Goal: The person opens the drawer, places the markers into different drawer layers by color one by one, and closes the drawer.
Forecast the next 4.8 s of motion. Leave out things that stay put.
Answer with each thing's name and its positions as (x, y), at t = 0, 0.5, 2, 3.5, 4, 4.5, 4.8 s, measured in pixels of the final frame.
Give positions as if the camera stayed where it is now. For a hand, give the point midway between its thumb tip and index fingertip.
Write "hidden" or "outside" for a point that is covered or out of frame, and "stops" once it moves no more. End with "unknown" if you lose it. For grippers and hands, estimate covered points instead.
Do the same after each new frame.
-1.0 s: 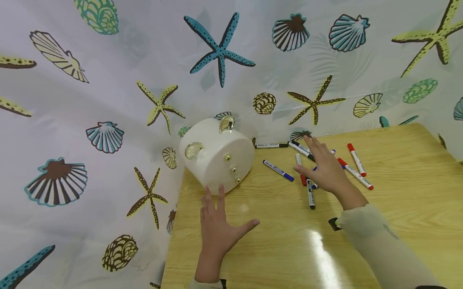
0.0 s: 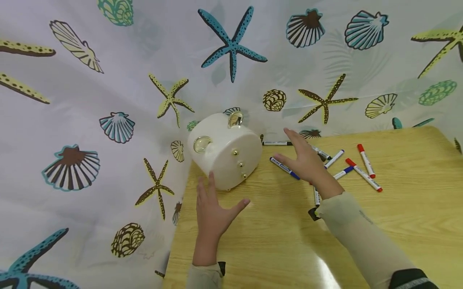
left hand: (230, 185) (224, 174) (213, 157) (214, 133) (217, 135) stops
right hand: (278, 143) (268, 142) (250, 131) (230, 115) (228, 125) (230, 128) (232, 128)

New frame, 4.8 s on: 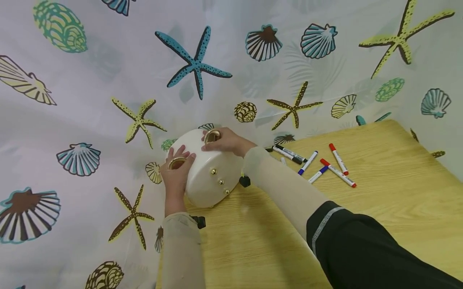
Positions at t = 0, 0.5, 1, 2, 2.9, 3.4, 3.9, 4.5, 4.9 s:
white drawer organizer with gold ears: (203, 167) (208, 170) (211, 173) (216, 174) (224, 177) (230, 182) (233, 187) stops
white top drawer with gold knob: (213, 170) (216, 174) (219, 179) (223, 181) (231, 187) (238, 193) (243, 200) stops
left hand: (192, 151) (197, 154) (200, 157) (205, 158) (213, 162) (219, 168) (222, 173) stops
right hand: (205, 142) (209, 145) (214, 148) (219, 154) (226, 157) (233, 161) (235, 162) (235, 162) (239, 158)

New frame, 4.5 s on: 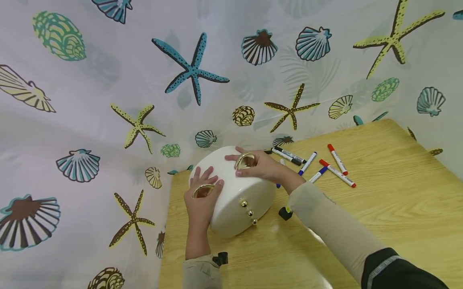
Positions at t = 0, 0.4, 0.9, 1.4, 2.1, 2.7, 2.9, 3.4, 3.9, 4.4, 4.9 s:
white top drawer with gold knob: (242, 202) (243, 202) (243, 201) (243, 201) (243, 201) (241, 200) (241, 200) (244, 203) (248, 211) stops
right hand: (234, 165) (238, 160) (255, 159) (260, 203) (242, 209) (240, 205) (239, 205) (242, 211) (252, 226) (266, 220) (286, 192)

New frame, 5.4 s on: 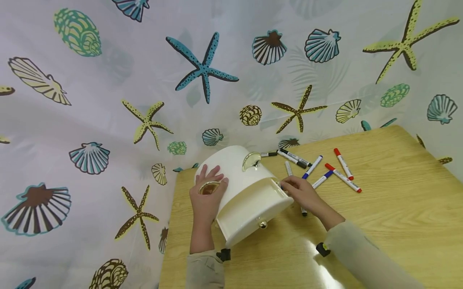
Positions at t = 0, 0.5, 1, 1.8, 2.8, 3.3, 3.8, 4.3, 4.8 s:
blue-capped marker: hidden hidden hidden hidden (284, 163) (287, 159) (282, 157) (270, 164) (260, 189)
right hand: (279, 181) (275, 178) (269, 180) (271, 181) (287, 171) (290, 170) (286, 168) (277, 174) (269, 186)

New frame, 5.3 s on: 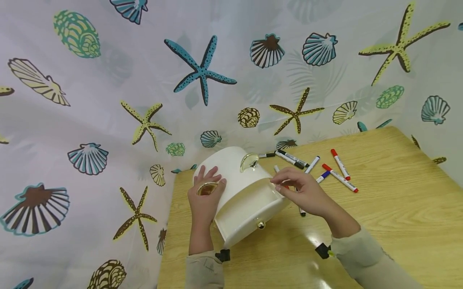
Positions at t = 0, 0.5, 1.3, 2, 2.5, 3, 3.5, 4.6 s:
right hand: (274, 184) (286, 179) (290, 180) (296, 180) (299, 181) (302, 183) (304, 185) (302, 188)

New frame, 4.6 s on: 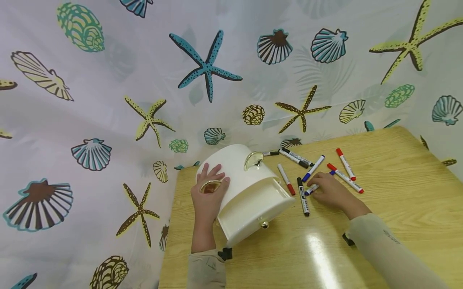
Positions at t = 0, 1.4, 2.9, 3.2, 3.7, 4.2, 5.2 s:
blue-capped marker: (320, 184) (325, 189) (324, 184) (322, 181) (320, 180) (319, 177) (304, 181)
right hand: (307, 188) (305, 191) (302, 183) (300, 182) (298, 183) (297, 180) (286, 182)

